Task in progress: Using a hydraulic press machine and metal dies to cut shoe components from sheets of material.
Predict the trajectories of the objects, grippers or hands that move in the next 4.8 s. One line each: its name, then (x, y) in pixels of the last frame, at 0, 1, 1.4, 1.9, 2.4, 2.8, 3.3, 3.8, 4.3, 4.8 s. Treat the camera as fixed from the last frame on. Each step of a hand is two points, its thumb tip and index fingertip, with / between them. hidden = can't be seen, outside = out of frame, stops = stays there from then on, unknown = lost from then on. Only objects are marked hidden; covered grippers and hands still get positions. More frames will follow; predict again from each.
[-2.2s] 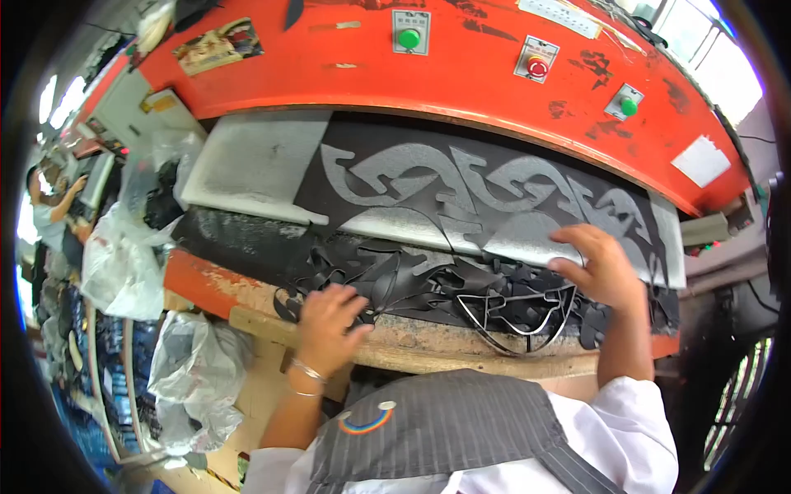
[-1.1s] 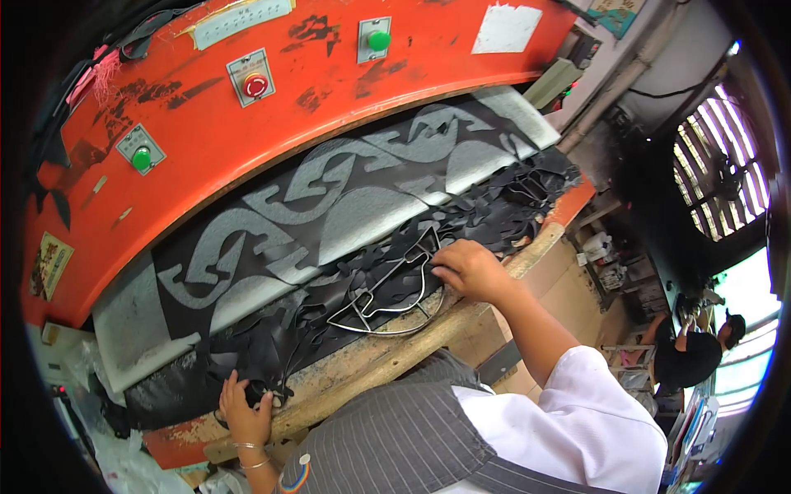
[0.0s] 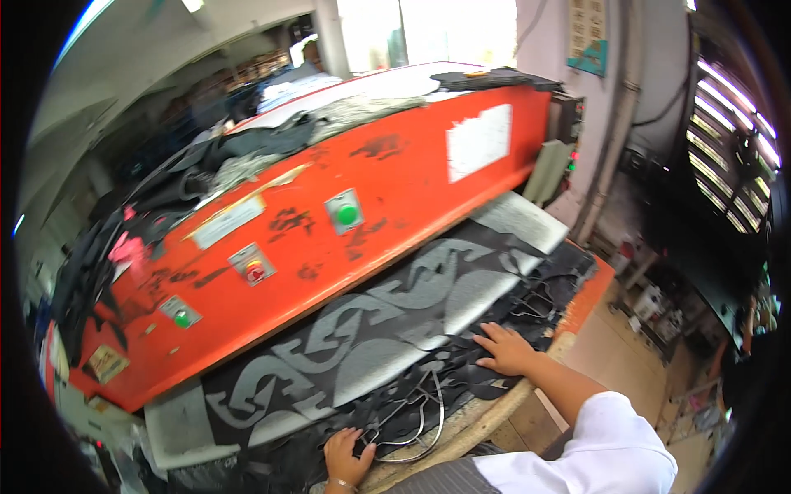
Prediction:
small oval metal cutting die: hidden (202, 185) (199, 226) (204, 456) (188, 457) (188, 457) (188, 457) (188, 457) (207, 437) (215, 438)
left hand: (375, 447)/(360, 432) (323, 461)/(313, 456) (245, 438)/(234, 429) (255, 447)/(250, 440) (234, 441)/(229, 435) (248, 421)/(258, 414) (275, 476)/(279, 478) outside (246, 457)/(234, 443) (239, 448)/(223, 438)
right hand: (479, 364)/(475, 336) (213, 183)/(220, 154) (225, 228)/(237, 207) (270, 444)/(253, 426) (264, 439)/(246, 407) (441, 213)/(477, 200) (435, 226)/(468, 206) (227, 427)/(221, 409) (240, 433)/(231, 421) (242, 431)/(222, 422)

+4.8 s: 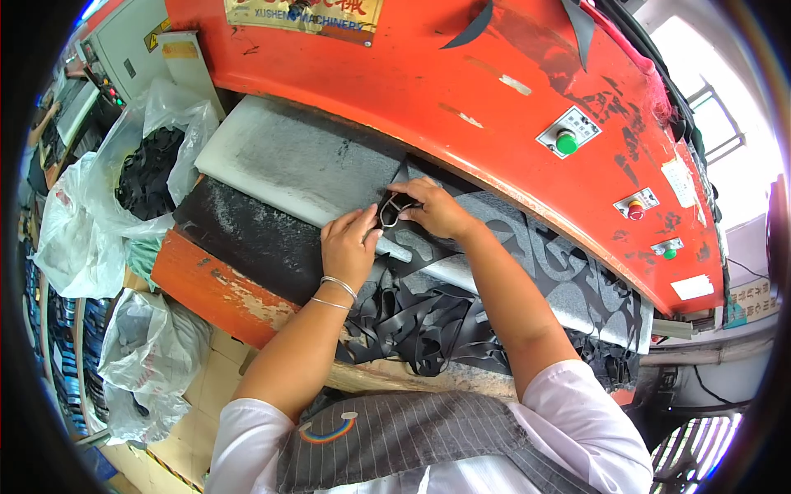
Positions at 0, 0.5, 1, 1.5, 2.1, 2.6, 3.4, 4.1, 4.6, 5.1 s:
small oval metal cutting die: (395, 209) (401, 218) hidden hidden (387, 195) (566, 246) (581, 266) hidden hidden (582, 259)
left hand: (377, 233)/(372, 206) (490, 243)/(484, 229) (513, 302)/(493, 298) (377, 360)/(364, 361) (400, 250)/(403, 218) (448, 234)/(443, 210) (566, 279)/(570, 261) (552, 244)/(532, 259) (517, 378)/(511, 377) (580, 288)/(576, 274)
right hand: (403, 219)/(390, 188) (689, 271)/(690, 270) (690, 290)/(683, 287) (351, 299)/(352, 269) (385, 202)/(380, 188) (566, 258)/(571, 241) (576, 280)/(588, 260) (634, 292)/(634, 292) (550, 392)/(560, 376) (577, 277)/(588, 258)

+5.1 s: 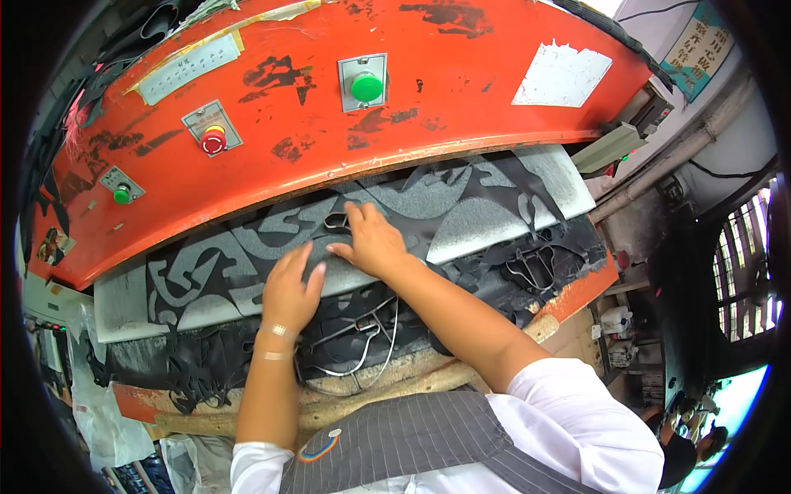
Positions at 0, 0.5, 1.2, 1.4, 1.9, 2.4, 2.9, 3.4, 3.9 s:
small oval metal cutting die: (339, 222) (390, 224) (385, 222) (385, 222) (385, 222) (385, 222) (432, 182) (493, 187) (509, 187)
left hand: (319, 275)/(310, 259) (329, 253)/(317, 230) (165, 267)/(171, 267) (111, 243)/(123, 256) (418, 396)/(407, 384) (419, 376)/(400, 374) (373, 267)/(361, 242) (375, 262)/(365, 242) (254, 242)/(227, 230)
right hand: (335, 252)/(351, 212) (400, 239)/(395, 208) (391, 231)/(406, 186) (370, 163)/(390, 140) (442, 397)/(433, 366) (425, 358)/(418, 334) (428, 197)/(431, 179) (497, 207)/(501, 177) (497, 206)/(512, 164)

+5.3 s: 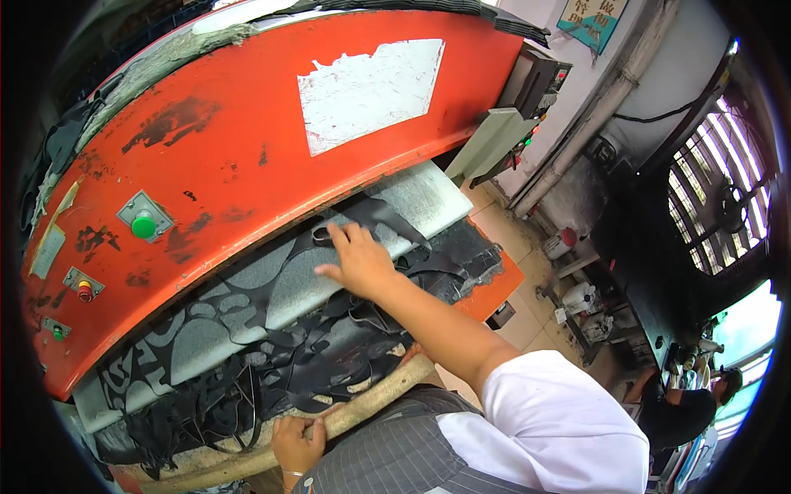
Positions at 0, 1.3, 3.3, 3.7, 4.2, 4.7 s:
small oval metal cutting die: (325, 233) (379, 217) (402, 196) (364, 208) (366, 207) hidden
left hand: (318, 423)/(311, 426) (295, 423)/(292, 428) (311, 435)/(303, 438) (312, 436)/(307, 444) (216, 401)/(218, 402) (93, 363)/(84, 357)
right hand: (319, 269)/(335, 229) (388, 234)/(393, 197) (389, 200)/(392, 194) (376, 225)/(367, 197) (371, 211)/(377, 174) (175, 268)/(180, 244)

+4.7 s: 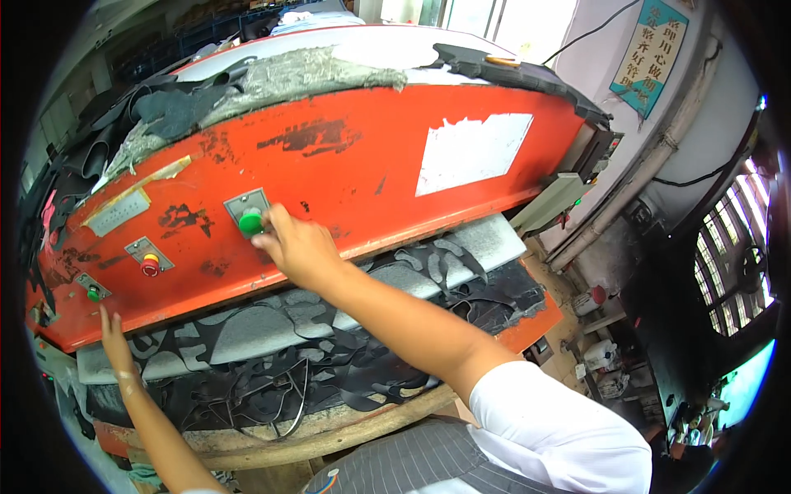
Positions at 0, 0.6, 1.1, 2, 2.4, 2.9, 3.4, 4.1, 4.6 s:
small oval metal cutting die: hidden hidden (421, 245) (391, 479) outside outside (194, 119) (256, 76) (256, 76)
black leather sheet with cut-outs: (297, 315) (297, 315) (297, 315) (297, 315) (297, 315) (297, 315) (297, 315) (297, 315) (250, 320)
stack of small black cut pieces: hidden hidden hidden (385, 483) outside outside hidden hidden hidden
left hand: (114, 312)/(103, 304) (369, 419)/(365, 417) (373, 434)/(364, 443) (397, 486)/(380, 473) outside outside (203, 493)/(208, 488) (118, 414)/(122, 410) (133, 315)/(127, 324)
right hand: (259, 240)/(271, 219) (328, 348)/(332, 338) (408, 248)/(424, 238) (402, 486)/(392, 477) outside outside (212, 121)/(204, 100) (310, 261)/(305, 238) (346, 286)/(351, 281)

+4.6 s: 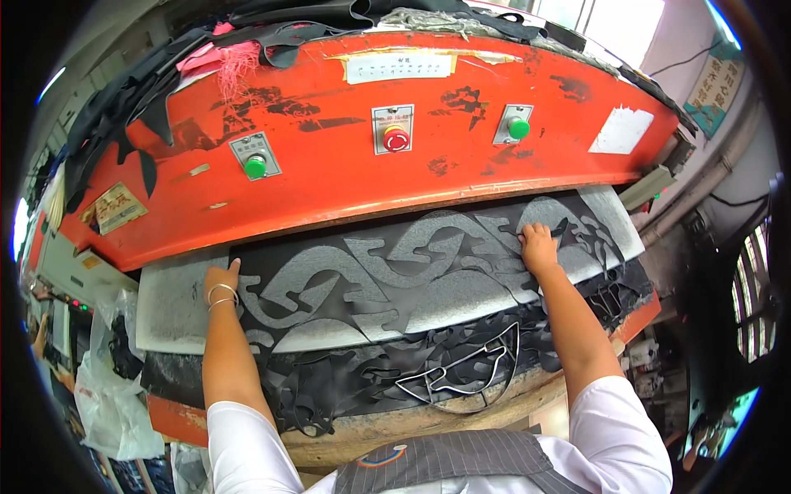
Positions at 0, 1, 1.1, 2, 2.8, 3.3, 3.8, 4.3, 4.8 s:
large crescent-shaped metal cutting die: (463, 370) (463, 370) (463, 370) (463, 370) (458, 388) (474, 377) (456, 391) (298, 292) (303, 285)
black leather sheet with cut-outs: (395, 272) (424, 239) (427, 239) (428, 258) (416, 270) stops
left hand: (236, 261)/(220, 273) (222, 313)/(211, 329) (221, 315)/(211, 324) (319, 418)/(326, 411) (321, 313)/(295, 304) (274, 374)/(256, 363) (255, 308)/(250, 296) (251, 314)/(236, 291) (247, 285)/(225, 254)
right hand: (520, 239)/(525, 235) (528, 297)/(534, 292) (541, 287)/(544, 282) (633, 287)/(640, 276) (505, 394)/(492, 375) (504, 421)/(488, 391) (511, 445)/(502, 405) (281, 334)/(285, 307) (324, 320)/(328, 280)

